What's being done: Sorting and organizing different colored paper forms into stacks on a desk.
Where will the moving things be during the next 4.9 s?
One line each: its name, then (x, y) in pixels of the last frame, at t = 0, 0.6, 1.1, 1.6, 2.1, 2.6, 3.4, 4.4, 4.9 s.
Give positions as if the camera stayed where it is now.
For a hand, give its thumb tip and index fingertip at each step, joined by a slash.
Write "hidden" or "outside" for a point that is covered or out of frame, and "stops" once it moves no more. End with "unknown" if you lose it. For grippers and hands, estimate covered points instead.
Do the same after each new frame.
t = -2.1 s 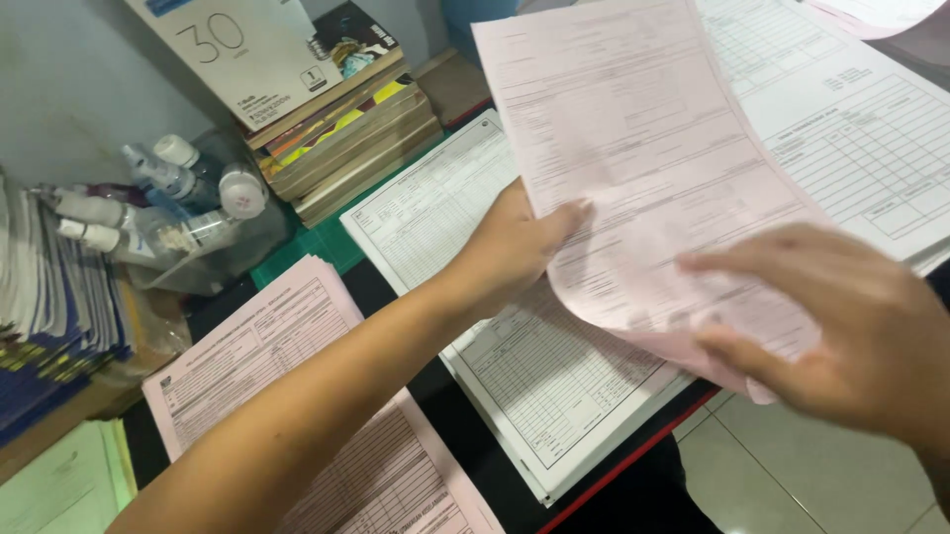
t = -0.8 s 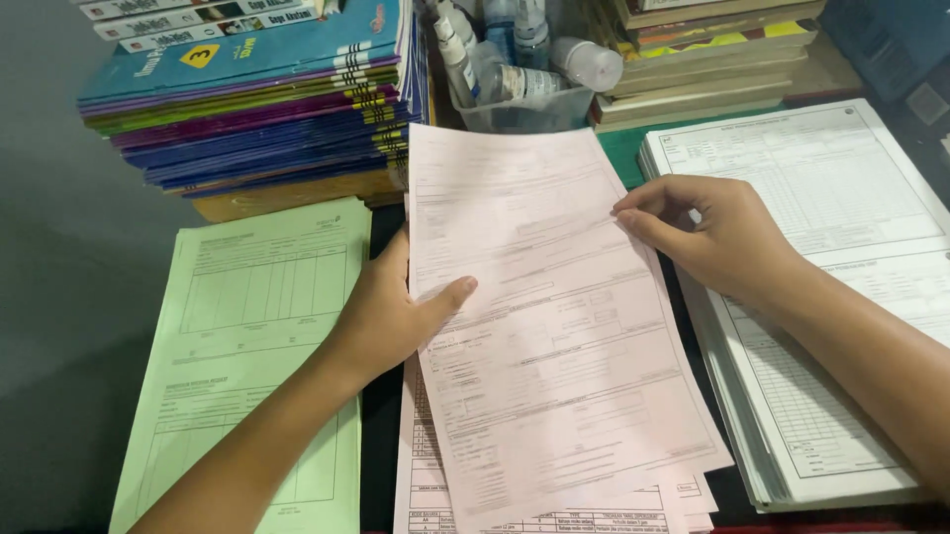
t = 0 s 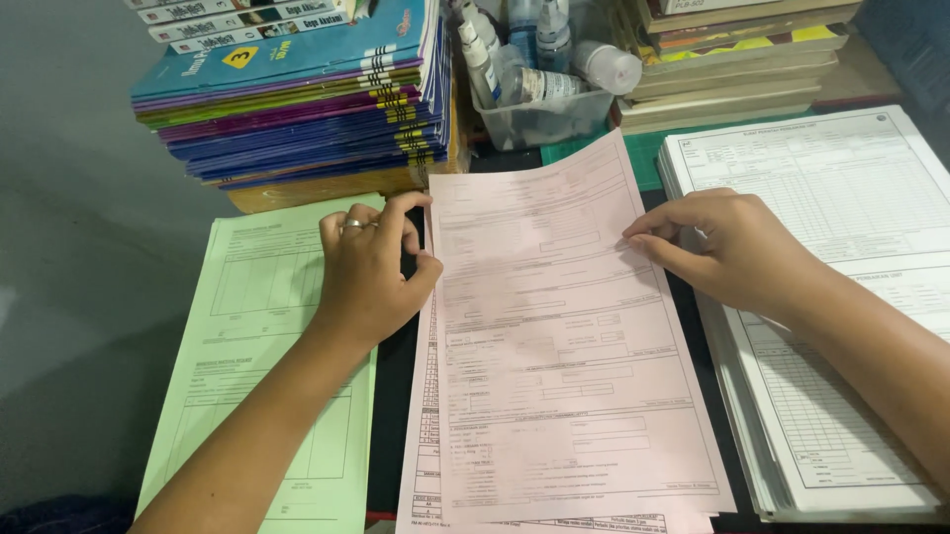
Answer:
pink paper form: (557, 326) (551, 329) (550, 329) (549, 335) (545, 333) (537, 324) (544, 327) (553, 329) (554, 330)
left hand: (422, 256)/(426, 209) (464, 268)/(433, 225) (439, 268)/(443, 241) (486, 354)/(459, 273) outside/(462, 322) (429, 532)/(477, 362) (480, 309)/(430, 204) stops
right hand: (634, 247)/(627, 239) (631, 271)/(616, 255) (629, 269)/(605, 239) (633, 297)/(603, 271) (632, 295)/(605, 272) (627, 297)/(599, 266) (632, 283)/(604, 219) stops

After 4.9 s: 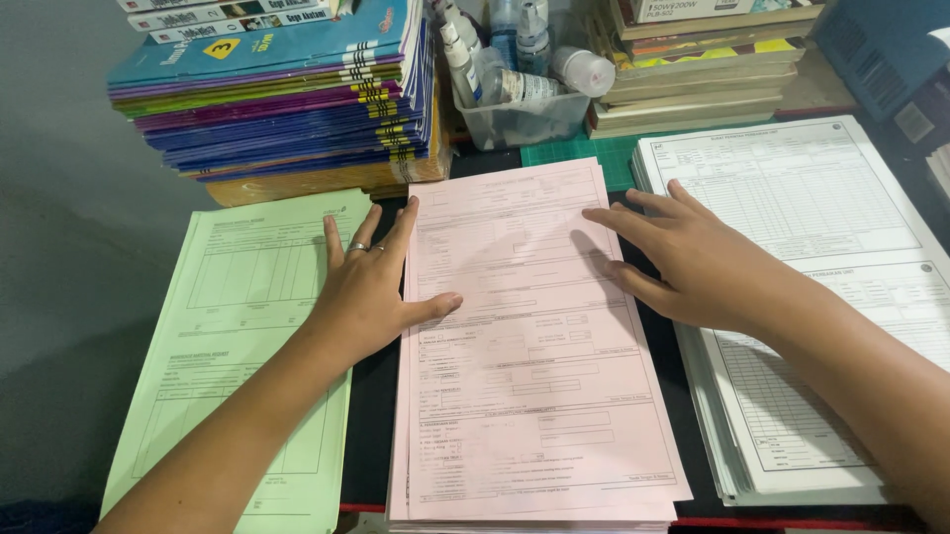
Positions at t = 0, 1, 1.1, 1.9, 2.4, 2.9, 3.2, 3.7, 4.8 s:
left hand: (463, 302)/(415, 198) (462, 301)/(414, 195) (465, 304)/(417, 195) (463, 311)/(409, 184) (459, 290)/(401, 183) (463, 295)/(406, 185) (461, 296)/(405, 189) (452, 308)/(415, 257) (468, 336)/(443, 245)
right hand: (607, 273)/(584, 214) (610, 275)/(584, 215) (606, 277)/(581, 218) (613, 270)/(589, 211) (615, 242)/(604, 151) (610, 241)/(597, 157) (611, 244)/(595, 162) (624, 274)/(601, 224) (621, 297)/(583, 253)

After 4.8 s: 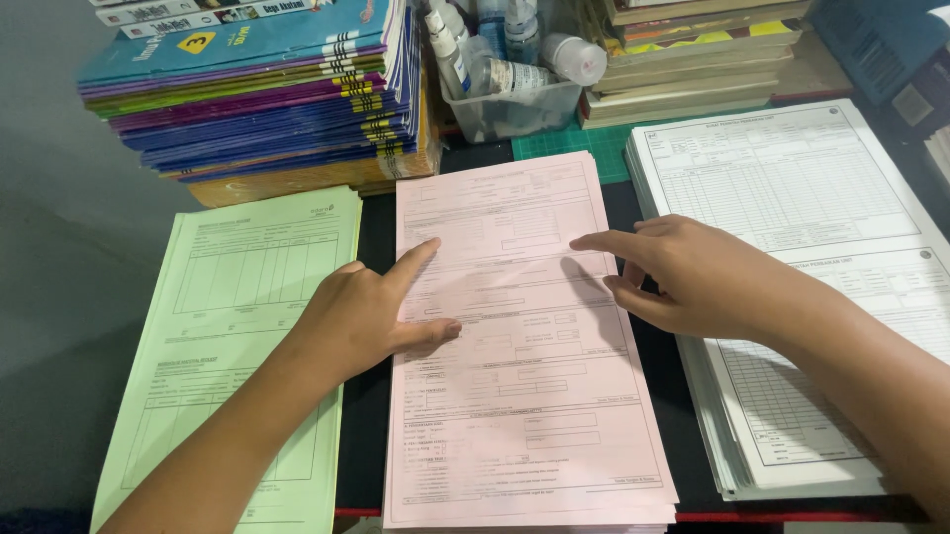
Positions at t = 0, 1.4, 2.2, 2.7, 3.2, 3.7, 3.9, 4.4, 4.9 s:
left hand: (459, 335)/(432, 243) (428, 288)/(421, 253) (420, 285)/(422, 254) (429, 294)/(422, 260) (427, 294)/(420, 270) (417, 283)/(416, 271) (411, 279)/(419, 263) (464, 402)/(424, 279) outside/(433, 380)
right hand: (613, 292)/(574, 247) (612, 289)/(578, 246) (608, 294)/(579, 258) (610, 297)/(576, 266) (611, 331)/(559, 274) (617, 305)/(578, 268) (618, 307)/(576, 271) (612, 314)/(579, 272) (628, 414)/(590, 311)

